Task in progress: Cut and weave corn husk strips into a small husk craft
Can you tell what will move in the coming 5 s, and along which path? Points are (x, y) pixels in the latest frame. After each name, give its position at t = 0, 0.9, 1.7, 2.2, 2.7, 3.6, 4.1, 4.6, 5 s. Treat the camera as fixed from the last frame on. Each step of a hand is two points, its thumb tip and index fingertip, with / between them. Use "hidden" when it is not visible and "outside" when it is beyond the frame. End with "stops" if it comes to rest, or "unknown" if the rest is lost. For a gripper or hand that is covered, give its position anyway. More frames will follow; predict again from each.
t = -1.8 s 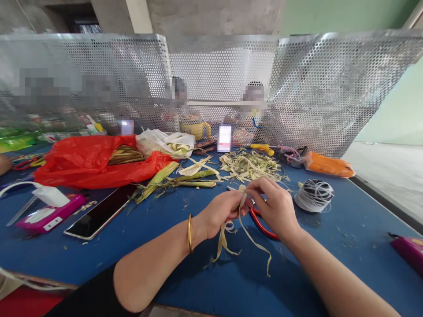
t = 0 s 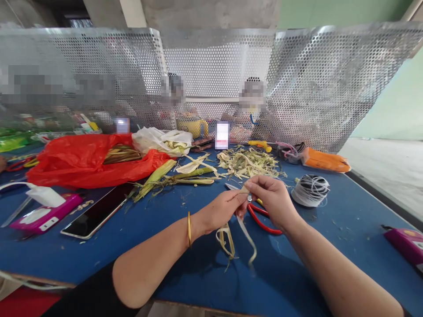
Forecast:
bundle of pale corn husk strips: (233, 214) (239, 191) (231, 188) (226, 187) (220, 189) (231, 194) (236, 196) (231, 191) (225, 206)
left hand: (250, 193)/(244, 211) (246, 186)/(237, 201) (236, 177)/(248, 192) (233, 185)/(235, 189) (223, 176)/(223, 177) (237, 193)/(233, 209) (239, 196)/(238, 208) (238, 187)/(241, 200) (247, 192)/(247, 208)
right hand: (245, 182)/(248, 190) (270, 163)/(272, 170) (257, 182)/(253, 186) (232, 207)/(230, 212) (223, 219)/(227, 227) (237, 199)/(229, 186) (245, 195)/(250, 206) (275, 164)/(271, 174) (242, 189)/(243, 193)

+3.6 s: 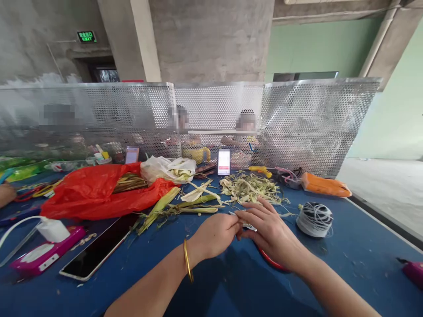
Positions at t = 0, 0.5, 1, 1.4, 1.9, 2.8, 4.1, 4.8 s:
bundle of pale corn husk strips: (235, 225) (241, 227) (236, 221) (231, 238) (223, 225) (221, 223) (210, 235) (225, 234)
left hand: (241, 224)/(239, 242) (244, 227)/(243, 240) (242, 217)/(246, 232) (251, 223)/(253, 240) (243, 205)/(243, 215) (231, 202)/(233, 206) (220, 208)/(220, 209) (232, 208)/(233, 211)
right hand: (242, 230)/(233, 217) (249, 225)/(255, 238) (274, 193)/(272, 204) (247, 220)/(248, 224) (271, 211)/(271, 213) (289, 202)/(286, 209) (280, 195)/(276, 199) (262, 179)/(263, 177)

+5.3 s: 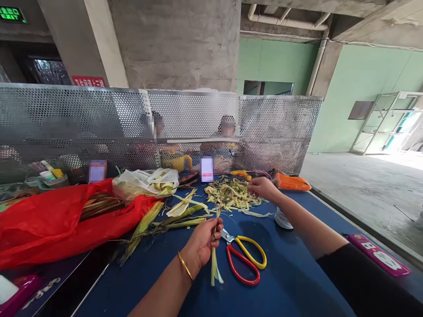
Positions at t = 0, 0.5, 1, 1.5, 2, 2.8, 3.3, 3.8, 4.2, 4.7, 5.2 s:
bundle of pale corn husk strips: (215, 245) (215, 242) (214, 244) (208, 247) (208, 247) (206, 246) (206, 247) (208, 250) stops
red and yellow handled scissors: (240, 253) (240, 253) (240, 253) (238, 251) (286, 268) (271, 261) (272, 270) stops
thin piece of tying wire: hidden (242, 212) (231, 219) (231, 219) (231, 219) hidden hidden hidden hidden hidden hidden
right hand: (246, 185)/(246, 186) (249, 214)/(251, 221) (247, 218)/(245, 218) (256, 263)/(241, 240) (284, 283)/(272, 258) (267, 263)/(263, 256) (277, 211)/(290, 209) (286, 208)/(284, 204) (283, 217)/(273, 206) (248, 209)/(247, 204) (266, 217)/(264, 209)

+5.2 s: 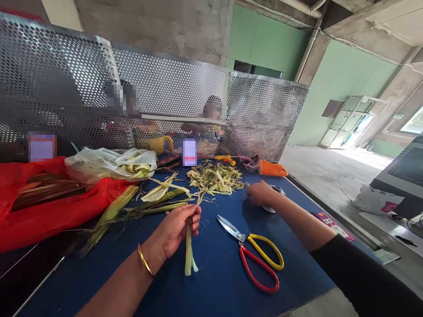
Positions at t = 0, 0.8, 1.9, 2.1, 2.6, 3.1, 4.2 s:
bundle of pale corn husk strips: (189, 235) (188, 236) (201, 240) (201, 237) (204, 222) (196, 227) (200, 216)
thin piece of tying wire: hidden hidden (214, 210) (214, 212) (210, 203) (209, 203) (208, 213)
left hand: (198, 206)/(200, 212) (199, 206)/(200, 211) (218, 212)/(218, 224) (219, 213)/(218, 221) (212, 198)/(214, 202) (203, 202)/(208, 203) (201, 213)/(203, 224)
right hand: (247, 200)/(246, 194) (243, 212)/(241, 213) (213, 206)/(216, 214) (214, 207)/(217, 214) (217, 199)/(212, 204) (217, 198)/(219, 205) (218, 211)/(215, 218)

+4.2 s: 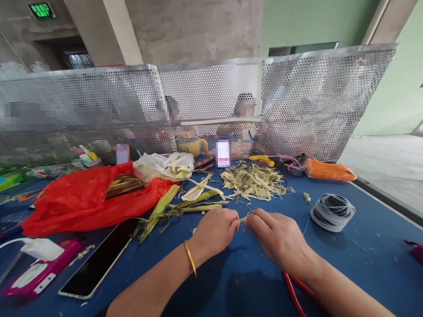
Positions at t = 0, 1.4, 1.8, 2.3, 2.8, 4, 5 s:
bundle of pale corn husk strips: (234, 224) (253, 220) (236, 209) (259, 237) (232, 217) (226, 224) (244, 218)
thin piece of tying wire: (243, 221) (255, 216) (238, 216) (257, 227) (241, 216) (241, 218) (248, 215)
left hand: (235, 221)/(237, 233) (248, 221)/(251, 233) (235, 208)/(240, 219) (253, 234)/(253, 246) (238, 213)/(239, 223) (239, 206)/(246, 213) (243, 217)/(246, 225)
right hand: (254, 223)/(251, 229) (253, 209)/(260, 218) (248, 227)/(242, 235) (256, 210)/(262, 217) (248, 222)/(247, 232) (246, 223)/(247, 234) (250, 211)/(254, 219)

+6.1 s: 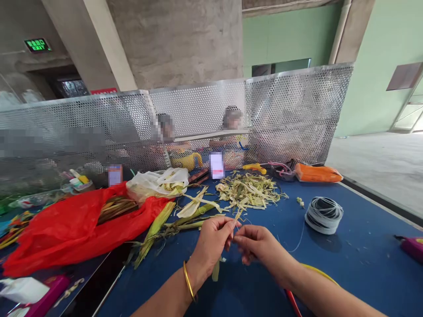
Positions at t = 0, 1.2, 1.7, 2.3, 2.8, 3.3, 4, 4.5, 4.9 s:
bundle of pale corn husk strips: (223, 243) (218, 252) (229, 282) (232, 292) (227, 296) (225, 293) (223, 283) (223, 296) (226, 296)
thin piece of tying wire: (235, 231) (236, 226) (239, 230) (235, 240) (232, 242) (230, 244) (230, 247) (229, 245) (226, 244)
left hand: (238, 220)/(240, 229) (235, 221)/(235, 230) (237, 234)/(239, 241) (233, 249)/(238, 251) (234, 257)/(231, 248) (225, 254)/(226, 260) (226, 244)/(222, 252) (228, 240)/(226, 248) (227, 239)/(224, 246)
right hand: (232, 234)/(235, 242) (242, 237)/(242, 250) (245, 228)/(245, 243) (237, 239)/(236, 248) (238, 240)/(239, 249) (235, 248)/(240, 258) (234, 249)/(239, 262) (233, 249)/(237, 262) (234, 247)/(240, 259)

